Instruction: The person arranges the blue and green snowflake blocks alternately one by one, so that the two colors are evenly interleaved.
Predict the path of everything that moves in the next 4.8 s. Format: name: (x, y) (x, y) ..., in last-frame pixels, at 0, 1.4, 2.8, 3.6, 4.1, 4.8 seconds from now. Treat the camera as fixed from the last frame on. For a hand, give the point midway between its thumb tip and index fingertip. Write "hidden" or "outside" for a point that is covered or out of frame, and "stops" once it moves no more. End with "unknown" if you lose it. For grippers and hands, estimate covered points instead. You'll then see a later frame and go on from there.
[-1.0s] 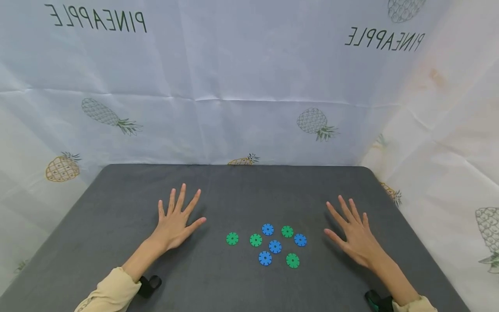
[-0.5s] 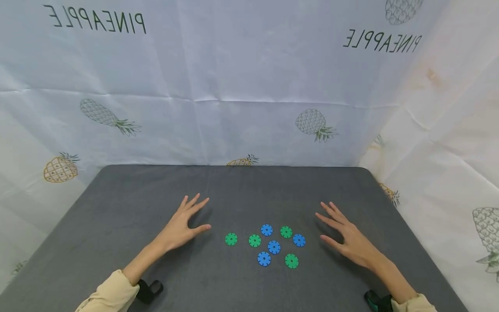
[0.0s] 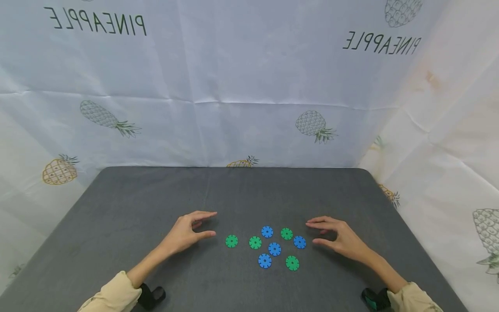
left hand: (214, 227) (229, 244) stops
right hand: (312, 237) (299, 244) stops

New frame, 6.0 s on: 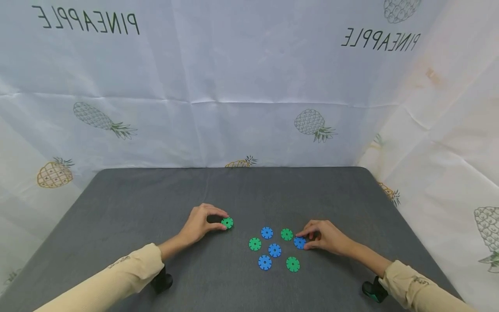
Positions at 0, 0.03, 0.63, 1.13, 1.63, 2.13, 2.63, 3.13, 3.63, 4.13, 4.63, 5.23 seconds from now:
green snowflake block: (227, 223) (227, 223) (224, 209) (222, 205) (222, 201) (220, 202) stops
left hand: (226, 225) (226, 225) (222, 212) (220, 206) (221, 202) (218, 203) stops

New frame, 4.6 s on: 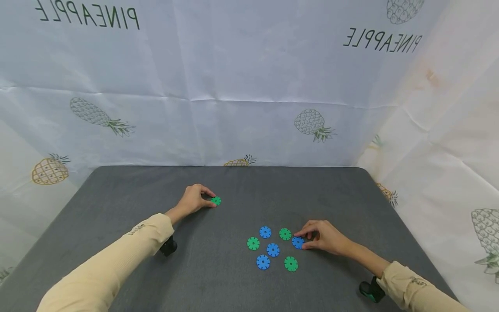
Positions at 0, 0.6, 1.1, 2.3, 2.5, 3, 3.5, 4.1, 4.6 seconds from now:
blue snowflake block: (298, 243) (298, 243) (298, 243) (299, 240) (300, 238) (298, 233) (289, 223) (278, 213) (269, 208)
right hand: (299, 245) (299, 245) (299, 245) (301, 243) (302, 243) (300, 238) (292, 228) (280, 217) (270, 211)

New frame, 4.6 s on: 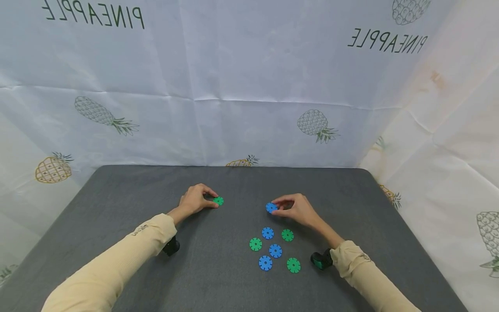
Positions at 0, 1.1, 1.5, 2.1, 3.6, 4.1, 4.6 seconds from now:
blue snowflake block: (271, 208) (250, 197) (242, 197) (233, 199) (229, 201) stops
right hand: (273, 211) (250, 200) (242, 199) (232, 200) (228, 202) (229, 201) (243, 196)

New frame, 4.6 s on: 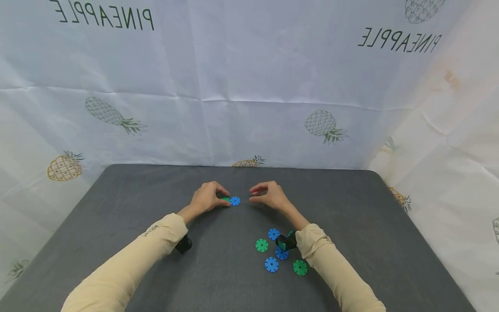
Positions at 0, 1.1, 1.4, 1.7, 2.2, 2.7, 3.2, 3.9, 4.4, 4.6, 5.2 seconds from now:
green snowflake block: (300, 267) (300, 267) (300, 267) (300, 267) (300, 267) (301, 267) (301, 272) (302, 268) (305, 256) (304, 252) (297, 238)
right hand: (250, 197) (288, 216) (293, 226) (299, 242) (305, 267) (304, 272) (302, 276) (303, 273) (306, 262) (306, 258) (299, 242)

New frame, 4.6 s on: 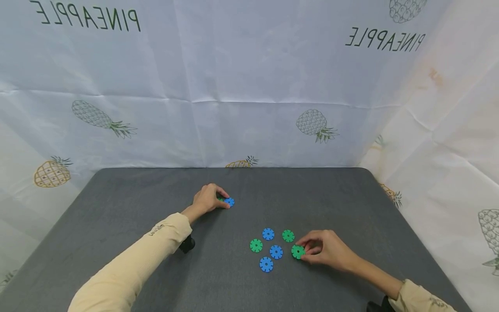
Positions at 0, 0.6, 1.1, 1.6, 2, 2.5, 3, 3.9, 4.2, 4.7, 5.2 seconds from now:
green snowflake block: (298, 251) (290, 237) (278, 222) (270, 211) (263, 205) (254, 202) (245, 201) (240, 202) stops
right hand: (300, 256) (292, 242) (281, 226) (273, 214) (265, 208) (255, 205) (246, 203) (240, 203) stops

